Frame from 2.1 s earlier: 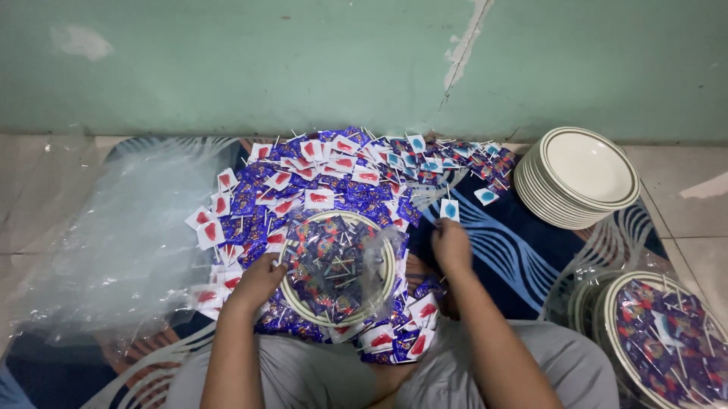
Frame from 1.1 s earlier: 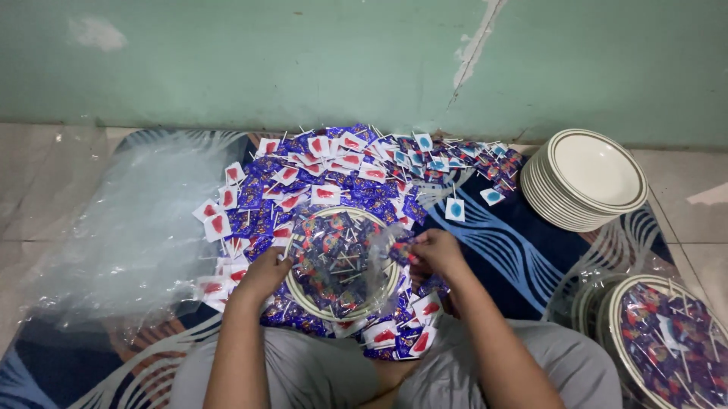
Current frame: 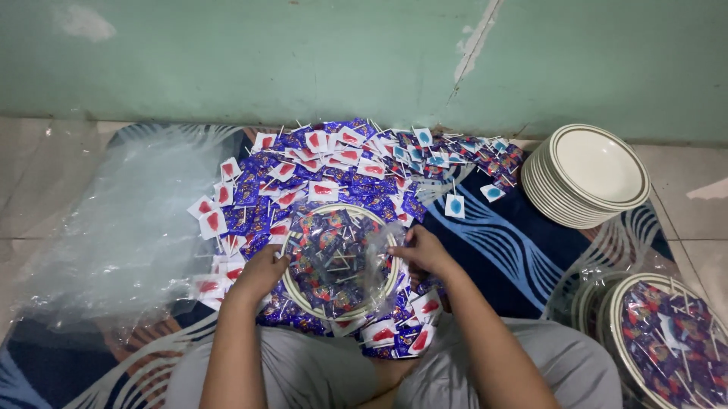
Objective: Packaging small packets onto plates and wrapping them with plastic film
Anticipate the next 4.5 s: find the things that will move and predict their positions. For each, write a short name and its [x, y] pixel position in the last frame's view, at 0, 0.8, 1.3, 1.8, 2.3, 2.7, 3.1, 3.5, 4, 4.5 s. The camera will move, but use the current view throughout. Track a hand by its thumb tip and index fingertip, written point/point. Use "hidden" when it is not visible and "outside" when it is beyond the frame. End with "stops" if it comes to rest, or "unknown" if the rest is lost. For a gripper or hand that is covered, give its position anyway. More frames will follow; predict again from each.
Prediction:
plate of lollipops in a clear plastic bag: [340, 261] [338, 261] [338, 261] [340, 262] [338, 264] [339, 263] [336, 261] [339, 262] [340, 262] [348, 246]
wrapped blue lollipop packet: [455, 206] [454, 219] [384, 249] hidden hidden hidden hidden hidden hidden hidden
wrapped blue lollipop packet: [493, 192] [493, 192] [493, 192] [493, 192] [493, 192] [463, 207] [386, 260] hidden hidden hidden
left hand: [289, 256]/[283, 249] [287, 257]/[282, 249] [288, 258]/[285, 250] [287, 258]/[282, 250] [286, 253]/[280, 245] [285, 256]/[285, 252] [291, 260]/[284, 249] [291, 258]/[284, 250] [284, 249]/[282, 242] [285, 227]/[312, 233]
right hand: [386, 256]/[405, 246] [453, 215]/[456, 207] [382, 261]/[381, 246] [425, 221]/[425, 222] [483, 216]/[486, 202] [469, 207]/[486, 192] [393, 256]/[395, 251] [385, 261]/[383, 253] [402, 259]/[398, 258] [411, 240]/[406, 233]

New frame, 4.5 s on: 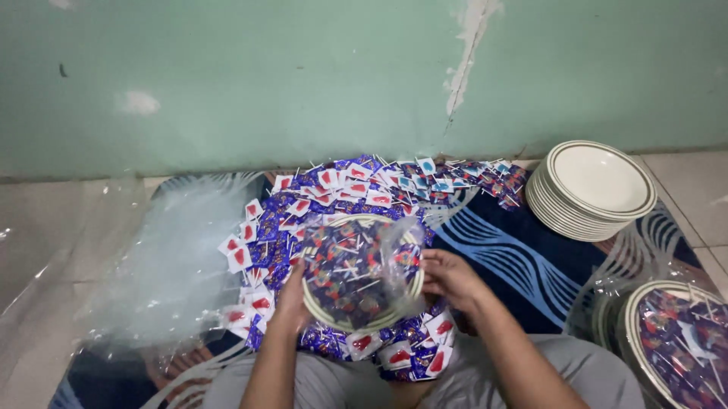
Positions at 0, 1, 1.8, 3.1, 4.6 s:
plate of lollipops in a clear plastic bag: [361, 273] [379, 283] [356, 253] [339, 245] [376, 280]
left hand: [302, 258]/[327, 262] [324, 263]/[344, 270] [301, 266]/[311, 259] [283, 268]/[290, 257] [316, 264]/[330, 263]
right hand: [420, 264]/[415, 258] [472, 232]/[486, 236] [450, 248]/[444, 228] [454, 228]/[455, 226] [468, 225]/[455, 222]

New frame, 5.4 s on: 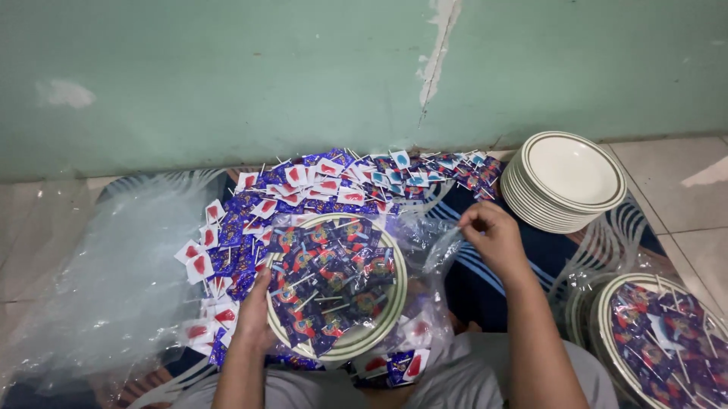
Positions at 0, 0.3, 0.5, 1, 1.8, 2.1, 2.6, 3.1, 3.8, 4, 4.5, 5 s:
plate of lollipops in a clear plastic bag: [336, 286] [336, 285] [340, 285] [331, 278] [307, 261] [293, 254] [285, 255] [283, 255] [290, 248] [292, 250] [317, 259] [327, 261]
left hand: [270, 269]/[286, 266] [271, 271]/[285, 269] [274, 271]/[284, 267] [263, 269]/[277, 263] [237, 268]/[259, 262] [226, 269]/[238, 258] [219, 268]/[231, 260] [219, 269]/[231, 264] [234, 267]/[241, 259] [245, 267]/[252, 261] [266, 274]/[266, 268] [276, 287]/[273, 275]
right hand: [464, 224]/[460, 227] [473, 205]/[480, 197] [437, 235]/[440, 219] [419, 235]/[455, 207] [445, 226]/[452, 211] [437, 247]/[437, 208] [414, 247]/[413, 219] [416, 236]/[427, 235] [461, 212]/[467, 199] [467, 211]/[477, 202] [354, 272]/[377, 235] [381, 253]/[373, 241]

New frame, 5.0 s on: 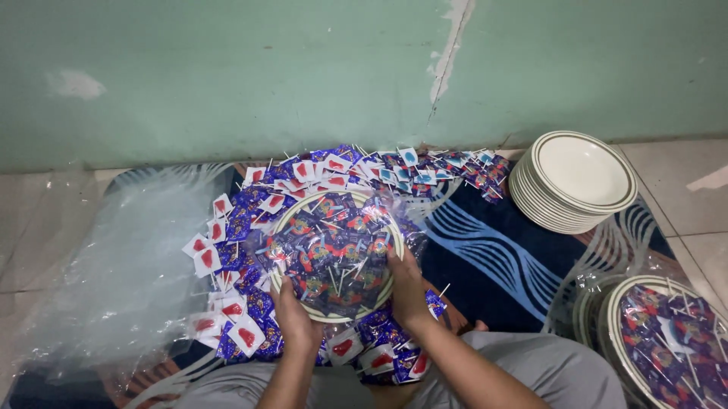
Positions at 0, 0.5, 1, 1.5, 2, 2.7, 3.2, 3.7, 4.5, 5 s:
plate of lollipops in a clear plastic bag: [337, 256] [343, 252] [351, 279] [353, 299] [360, 260] [363, 266] [495, 327] [637, 345] [719, 366] outside
left hand: [285, 280]/[282, 268] [292, 279]/[303, 267] [268, 282]/[297, 259] [278, 275]/[311, 256] [289, 272]/[329, 256] [318, 288]/[315, 291] [444, 342]/[439, 314] [618, 324]/[613, 310] [429, 273]/[428, 256] unknown
right hand: [391, 249]/[382, 236] [398, 245]/[374, 246] [409, 239]/[401, 247] [402, 249]/[398, 261] [414, 236]/[405, 247] [435, 243]/[409, 241] [630, 336]/[604, 316] outside [706, 340]/outside [610, 172]/[643, 177]

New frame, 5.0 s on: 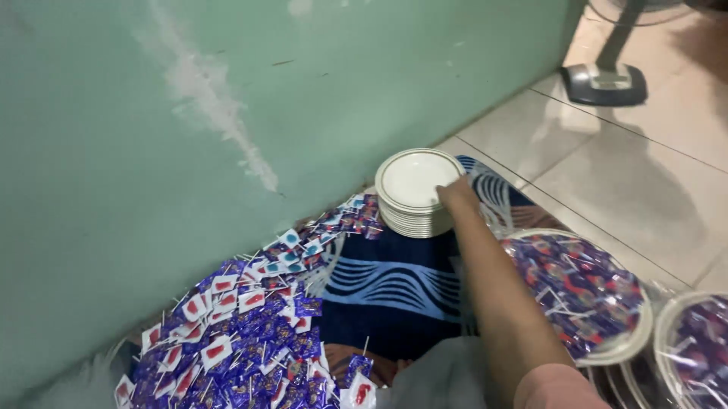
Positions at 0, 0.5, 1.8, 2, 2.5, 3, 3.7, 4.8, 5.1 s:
cream plates with green-striped rims: [420, 178] [419, 178] [277, 388] [277, 393] [271, 394] [273, 392] outside outside [245, 404]
right hand: [437, 188]/[464, 179] [465, 217]/[465, 217] [316, 349]/[314, 342] [316, 353]/[314, 344] [313, 354]/[313, 343] [313, 350]/[310, 339] [295, 370]/[283, 342] [299, 359]/[294, 340] [302, 363]/[307, 342]

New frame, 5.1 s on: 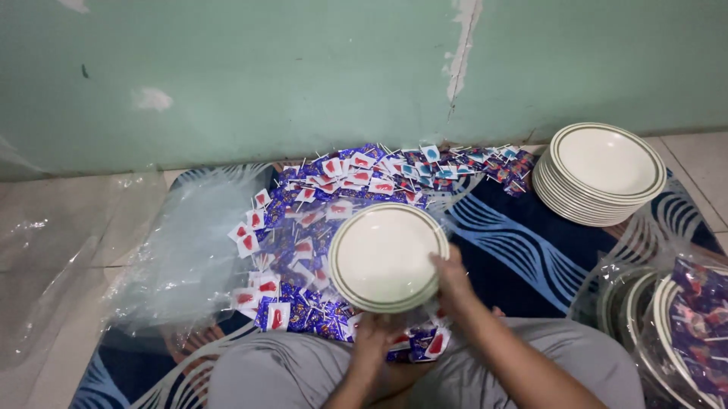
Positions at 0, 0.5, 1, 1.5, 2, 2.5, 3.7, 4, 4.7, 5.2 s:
cream plates with green-striped rims: [388, 258] [328, 263] [325, 263] [353, 247] [359, 256] [363, 261] [360, 249] [364, 254] [366, 260] [367, 260]
clear plastic bag: [355, 254] [333, 261] [330, 259] [352, 245] [365, 263] [363, 260] [362, 256] [365, 260] [367, 266] [368, 267]
left hand: [388, 312]/[391, 305] [316, 304]/[286, 307] [296, 303]/[292, 290] [313, 283]/[318, 273] [309, 279]/[317, 280] [336, 298]/[337, 297] [328, 286]/[322, 272] [315, 277]/[315, 268] [332, 298]/[333, 283] [310, 282]/[313, 278]
right hand: [433, 257]/[440, 244] [379, 287]/[400, 244] [377, 308]/[376, 266] [410, 249]/[405, 243] [425, 244]/[423, 241] [419, 279]/[413, 266] [421, 258]/[426, 248] [418, 249]/[422, 247] [420, 276]/[421, 273] [430, 253]/[434, 244]

